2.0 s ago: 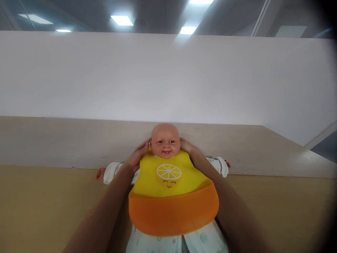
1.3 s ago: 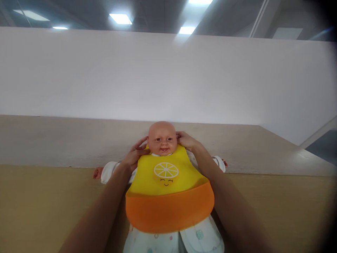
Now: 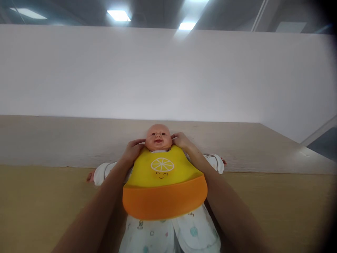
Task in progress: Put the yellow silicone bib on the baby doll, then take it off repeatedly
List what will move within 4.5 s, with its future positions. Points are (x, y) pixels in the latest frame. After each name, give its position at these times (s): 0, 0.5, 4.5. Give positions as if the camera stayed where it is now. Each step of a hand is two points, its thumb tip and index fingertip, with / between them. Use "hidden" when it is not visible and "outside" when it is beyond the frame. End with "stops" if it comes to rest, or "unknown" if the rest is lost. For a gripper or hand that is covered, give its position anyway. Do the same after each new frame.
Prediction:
baby doll in white pajamas: (164, 193) (163, 192) outside
yellow silicone bib with orange pocket: (163, 181) (161, 179) (160, 226)
right hand: (168, 135)/(168, 138) (172, 143)/(173, 146) unknown

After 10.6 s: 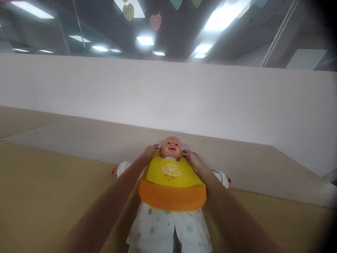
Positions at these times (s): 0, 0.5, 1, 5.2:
baby doll in white pajamas: (171, 200) (173, 216) outside hidden
yellow silicone bib with orange pocket: (171, 182) (173, 200) outside hidden
right hand: (183, 151)/(181, 153) (188, 154)/(182, 154) (211, 231)/(196, 216) (197, 247)/(194, 252)

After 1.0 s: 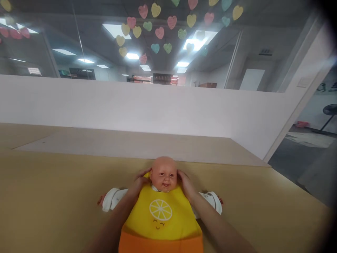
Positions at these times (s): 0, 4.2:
baby doll in white pajamas: (161, 228) outside
yellow silicone bib with orange pocket: (160, 225) outside
left hand: (151, 181)/(153, 168) (147, 200)/(148, 184)
right hand: (177, 170)/(171, 168) (173, 182)/(172, 188)

